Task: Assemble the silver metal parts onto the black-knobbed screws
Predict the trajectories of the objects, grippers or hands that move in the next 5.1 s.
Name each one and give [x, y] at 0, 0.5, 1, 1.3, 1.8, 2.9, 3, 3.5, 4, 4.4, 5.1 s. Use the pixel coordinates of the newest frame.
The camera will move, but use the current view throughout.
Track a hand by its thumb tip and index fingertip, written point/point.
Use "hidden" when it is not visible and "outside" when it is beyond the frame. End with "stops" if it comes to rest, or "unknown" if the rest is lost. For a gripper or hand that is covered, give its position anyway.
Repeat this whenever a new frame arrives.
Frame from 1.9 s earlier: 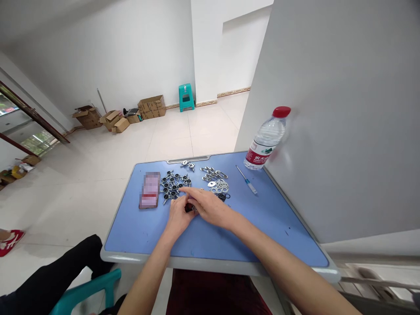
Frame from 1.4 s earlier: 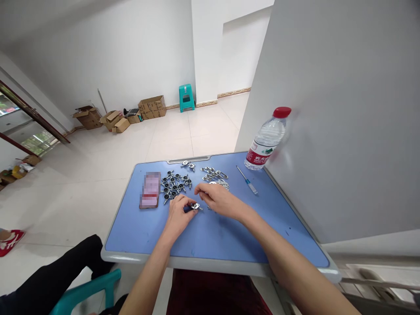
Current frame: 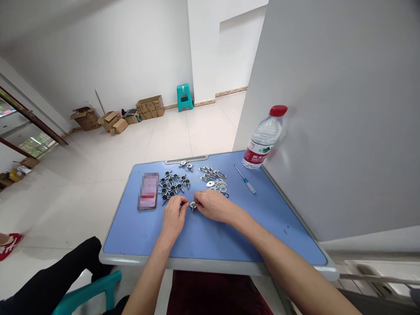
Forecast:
left hand: [186, 204]/[188, 207] [187, 202]/[188, 203] [188, 199]/[185, 193] [186, 204]/[190, 199] [193, 211]/[197, 203] [193, 207]/[195, 205] stops
right hand: [200, 202]/[198, 207] [198, 200]/[195, 203] [194, 200]/[191, 203] [215, 193]/[211, 198] [208, 187]/[206, 193] [193, 192]/[191, 194] [192, 194]/[189, 193] [191, 193]/[180, 184] [194, 191]/[181, 183] [196, 200]/[194, 203] [206, 197]/[204, 201]

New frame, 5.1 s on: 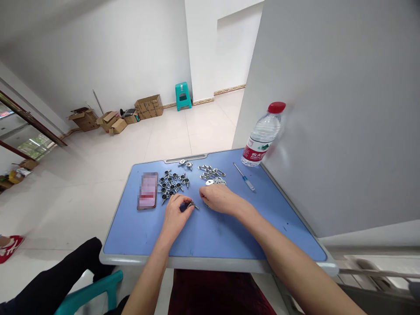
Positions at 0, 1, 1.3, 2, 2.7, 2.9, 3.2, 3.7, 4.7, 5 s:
silver oval plate: [191, 204] [197, 183] [217, 180] hidden hidden hidden hidden hidden hidden hidden
black rubber gasket ring: hidden hidden hidden hidden [190, 203] [189, 203] [193, 199] [218, 192] hidden hidden
left hand: [190, 206]/[193, 204] [181, 200]/[182, 193] [185, 204]/[189, 200] [189, 207]/[192, 204] [187, 207]/[190, 205] [185, 207]/[190, 207] [188, 206]/[190, 206] [187, 204]/[189, 207] [186, 202]/[188, 208] [186, 202]/[184, 212]
right hand: [206, 196]/[204, 200] [199, 184]/[201, 190] [219, 178]/[219, 184] [203, 192]/[201, 192] [194, 202]/[192, 206] [192, 205]/[192, 210] [197, 199]/[198, 203] [222, 191]/[220, 196] [190, 197]/[193, 203] [190, 195]/[193, 201]

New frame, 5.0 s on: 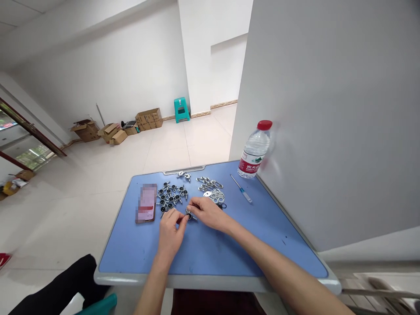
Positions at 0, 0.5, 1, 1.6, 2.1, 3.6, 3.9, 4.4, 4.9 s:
left hand: [185, 215]/[183, 226] [179, 212]/[180, 220] [181, 214]/[183, 221] [187, 216]/[189, 217] [188, 220]/[190, 211] [189, 221]/[192, 218] stops
right hand: [189, 207]/[192, 214] [191, 199]/[193, 206] [190, 214]/[185, 216] [190, 202]/[183, 199] [204, 193]/[197, 191] [195, 184]/[190, 185] [196, 184]/[190, 182] [197, 186]/[192, 188] [196, 188]/[191, 190]

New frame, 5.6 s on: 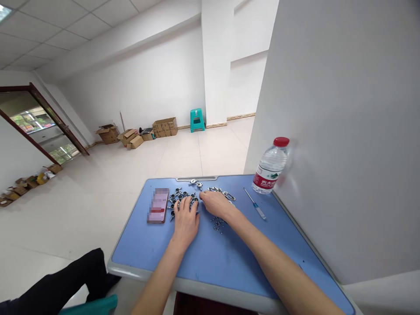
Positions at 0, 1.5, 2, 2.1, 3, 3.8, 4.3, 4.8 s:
black-knobbed metal fitting with silver plate: [199, 185] [198, 184] [200, 186] [200, 189] [197, 225] stops
small thin screwdriver: hidden hidden hidden hidden [214, 209] [208, 219] [203, 213] [201, 216]
left hand: [195, 212]/[199, 203] [215, 217]/[212, 224] [196, 201]/[198, 205] [193, 200]/[195, 197] [198, 229]/[198, 224] stops
right hand: [207, 199]/[202, 200] [201, 187]/[199, 185] [205, 190]/[203, 187] [203, 191]/[201, 189] [211, 198]/[205, 195] [204, 199]/[204, 208] [201, 205]/[199, 206] [200, 210]/[198, 212]

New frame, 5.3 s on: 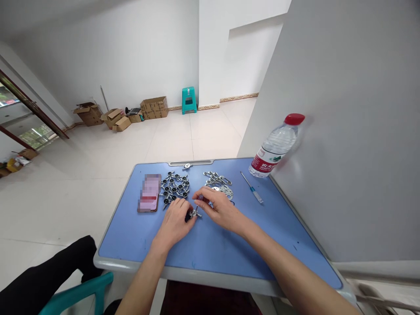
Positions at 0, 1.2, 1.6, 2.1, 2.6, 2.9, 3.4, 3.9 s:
right hand: [196, 199]/[194, 203] [196, 197]/[186, 188] [198, 197]/[189, 196] [197, 199]/[186, 195] [196, 199]/[182, 190] [195, 199]/[183, 191] [196, 197]/[187, 186] [196, 197]/[187, 192]

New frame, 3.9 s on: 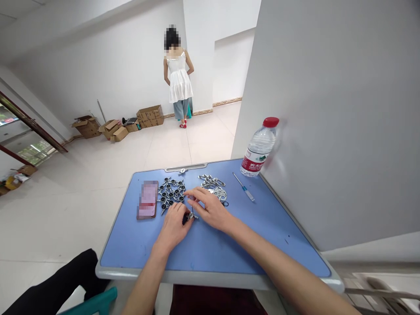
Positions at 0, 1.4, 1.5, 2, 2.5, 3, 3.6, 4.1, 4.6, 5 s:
right hand: [191, 200]/[183, 196] [193, 201]/[180, 196] [193, 201]/[179, 195] [193, 198]/[189, 192] [189, 205]/[185, 203] [190, 205]/[185, 207] [190, 207]/[185, 209] [190, 206]/[185, 208] [191, 206]/[186, 207] [190, 207]/[178, 204]

